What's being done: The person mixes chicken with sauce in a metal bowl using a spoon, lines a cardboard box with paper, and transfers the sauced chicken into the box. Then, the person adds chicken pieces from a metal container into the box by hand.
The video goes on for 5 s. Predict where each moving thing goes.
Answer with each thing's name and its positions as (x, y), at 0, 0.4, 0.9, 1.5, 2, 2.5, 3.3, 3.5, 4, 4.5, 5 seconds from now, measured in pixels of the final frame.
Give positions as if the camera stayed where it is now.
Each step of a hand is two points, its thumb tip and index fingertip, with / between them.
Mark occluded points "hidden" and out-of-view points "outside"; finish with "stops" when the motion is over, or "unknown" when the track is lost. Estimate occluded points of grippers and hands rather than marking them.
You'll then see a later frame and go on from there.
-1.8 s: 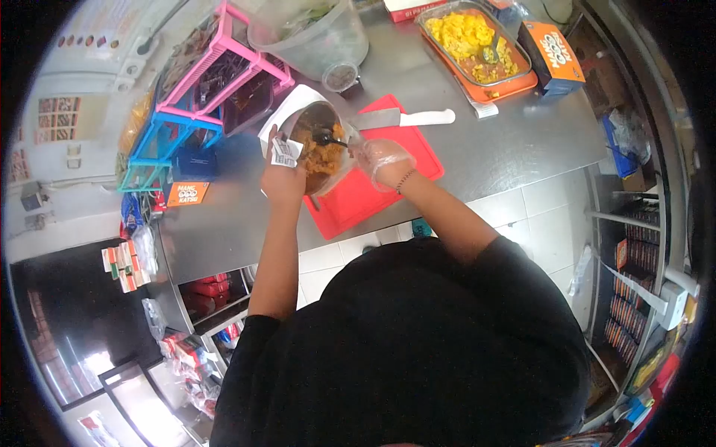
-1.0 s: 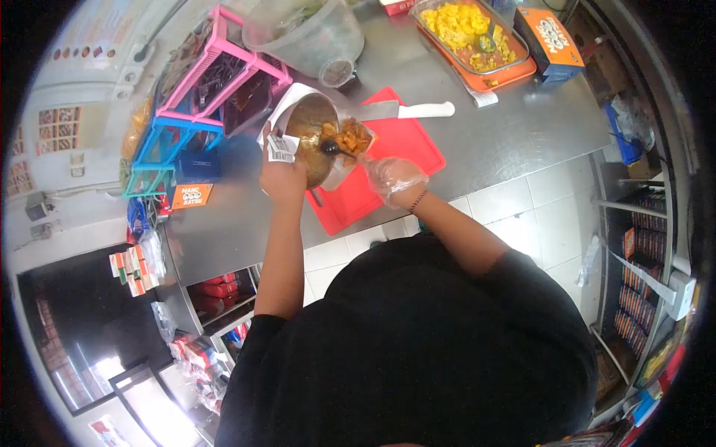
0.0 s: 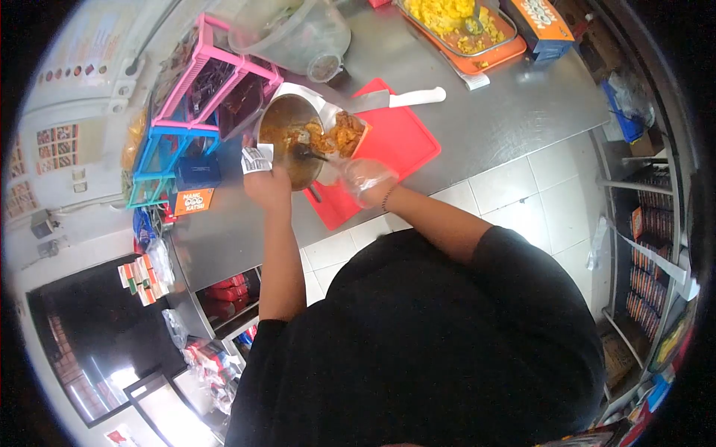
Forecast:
round metal mixing bowl: (293, 140) (292, 135) (291, 130) (278, 135) (284, 133) (269, 141) (262, 217) (274, 216) (278, 214) (277, 217) (291, 226)
black long-handled spoon: (318, 156) (350, 136) (350, 130) (310, 139) (353, 130) (353, 132) (331, 148) (281, 209) (282, 225) stops
white cardboard takeout box: (336, 123) (336, 123) (336, 123) (336, 123) (336, 123) (336, 123) (336, 123) (336, 123) (329, 123) (330, 117) (309, 126)
white printed order slip: (257, 159) (260, 144) (259, 135) (246, 141) (257, 135) (238, 149) (249, 253) (254, 249) (258, 243) (253, 240) (256, 237)
left hand: (269, 156)/(250, 136) (271, 151)/(250, 124) (270, 144)/(248, 116) (258, 147)/(236, 124) (268, 146)/(257, 139) (250, 156)/(235, 140) (262, 243)/(260, 241) (268, 242)/(263, 237) (270, 239)/(267, 233) (257, 231)/(261, 227) (267, 236)/(271, 229)
right hand: (342, 178)/(334, 163) (378, 165)/(369, 144) (383, 159)/(374, 140) (340, 160)/(336, 150) (375, 163)/(367, 139) (367, 165)/(363, 146) (334, 164)/(325, 177) (279, 220)/(285, 216) (314, 155)/(322, 147) (334, 134)/(339, 129) (373, 193)/(384, 181)

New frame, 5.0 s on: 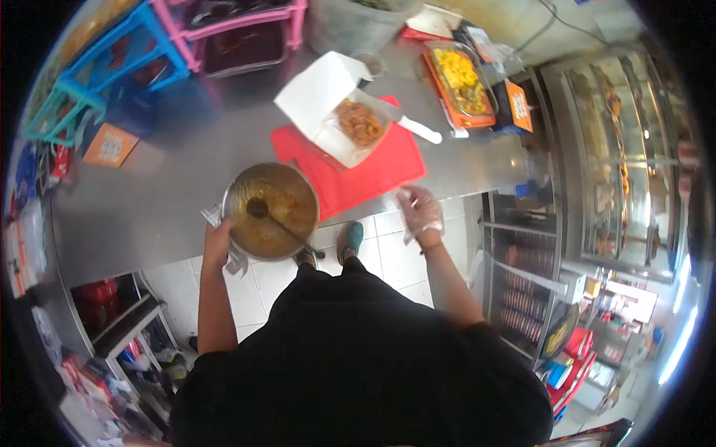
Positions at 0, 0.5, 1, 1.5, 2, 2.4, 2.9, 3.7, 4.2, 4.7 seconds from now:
round metal mixing bowl: (271, 211) (473, 252) (528, 304) (536, 356) (530, 388) (531, 387) (531, 387) (531, 387) hidden hidden
rectangular steel container: hidden hidden (542, 376) (542, 376) (542, 376) (542, 377) (558, 371) (559, 334) (523, 331) (517, 297)
black long-handled spoon: hidden hidden hidden hidden hidden hidden (555, 374) (563, 351) (533, 352) (532, 308)
white printed order slip: (213, 217) (446, 228) (524, 284) (568, 328) (556, 368) (548, 370) (559, 367) (550, 340) (505, 350) (500, 325)
left hand: (234, 219)/(233, 210) (460, 244)/(450, 232) (526, 292)/(522, 288) (566, 337)/(563, 333) (551, 374)/(551, 372) (544, 376)/(543, 374) (556, 373)/(557, 370) (550, 343)/(551, 339) (511, 346)/(511, 341) (508, 315)/(507, 310)
right hand: (398, 195)/(403, 187) (491, 273)/(479, 266) (526, 327)/(524, 318) (530, 365)/(530, 361) (527, 393)/(524, 391) (536, 401)/(535, 403) (549, 378)/(548, 378) (562, 356)/(563, 354) (535, 351)/(534, 348) (531, 301)/(528, 297)

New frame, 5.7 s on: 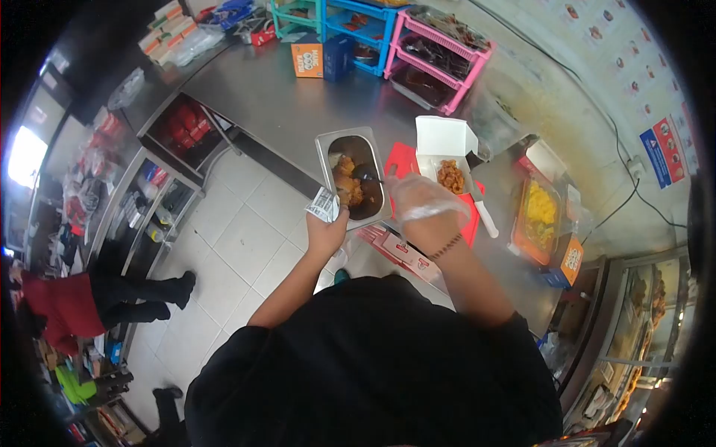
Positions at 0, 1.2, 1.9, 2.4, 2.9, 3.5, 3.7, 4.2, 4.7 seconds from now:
rectangular steel container: (354, 177) (353, 161) (355, 156) (339, 159) (357, 168) (365, 177) (371, 176) (388, 187) (406, 187)
black long-handled spoon: (375, 179) (355, 187) (362, 147) (359, 188) (367, 163) (381, 209) (369, 211) (390, 178) (392, 191)
white printed order slip: (324, 205) (322, 193) (325, 189) (309, 190) (324, 196) (330, 200) (335, 200) (346, 205) (362, 202)
left hand: (345, 208)/(343, 203) (341, 196)/(338, 192) (345, 191)/(342, 191) (330, 192)/(327, 189) (345, 201)/(343, 200) (346, 207)/(344, 206) (354, 207)/(352, 208) (364, 214)/(361, 214) (375, 209)/(372, 209)
right hand: (400, 203)/(395, 190) (372, 194)/(374, 194) (381, 159)/(378, 155) (381, 190)/(381, 190) (392, 176)/(381, 162) (405, 208)/(399, 203) (386, 215)/(386, 216) (405, 193)/(408, 193) (410, 210)/(410, 208)

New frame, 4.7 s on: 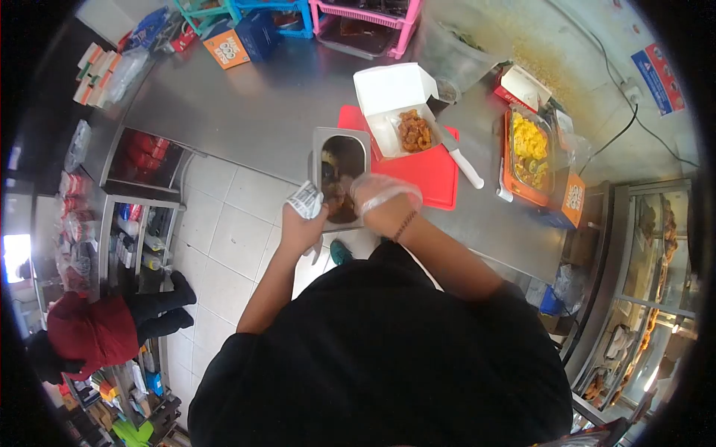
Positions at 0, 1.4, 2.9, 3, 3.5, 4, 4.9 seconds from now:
white cardboard takeout box: (397, 111) (420, 102) (470, 87) stops
rectangular steel container: (341, 178) (379, 111) (367, 109) (366, 109) (354, 103) (350, 101) (357, 99)
black long-handled spoon: (336, 177) (397, 135) (397, 135) (394, 129) (386, 104) stops
white printed order slip: (305, 200) (375, 142) (375, 154) (374, 155) (363, 147) (360, 144) (366, 138)
left hand: (321, 203)/(318, 204) (391, 144)/(382, 133) (381, 158)/(376, 141) (380, 159)/(374, 142) (369, 153)/(365, 134) (367, 143)/(361, 131) (366, 148)/(365, 128)
right hand: (359, 196)/(361, 192) (417, 139)/(409, 127) (405, 155)/(398, 142) (404, 149)/(396, 132) (408, 119)/(392, 104) (420, 128)/(405, 106) (401, 118)/(386, 111)

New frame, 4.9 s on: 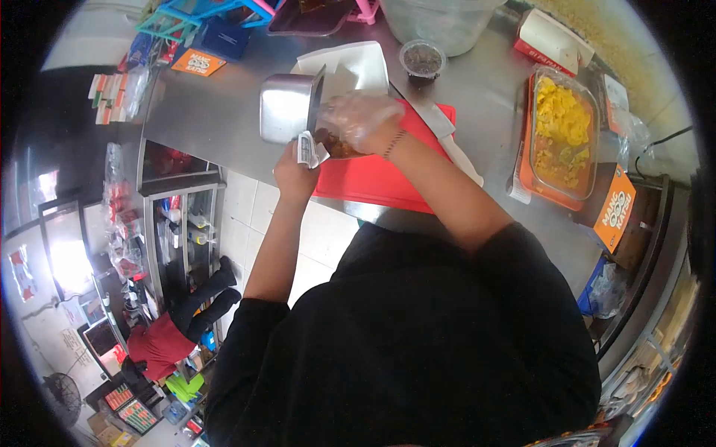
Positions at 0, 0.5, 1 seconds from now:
right hand: (343, 120)/(324, 116) (365, 112)/(341, 105) (350, 121)/(335, 111)

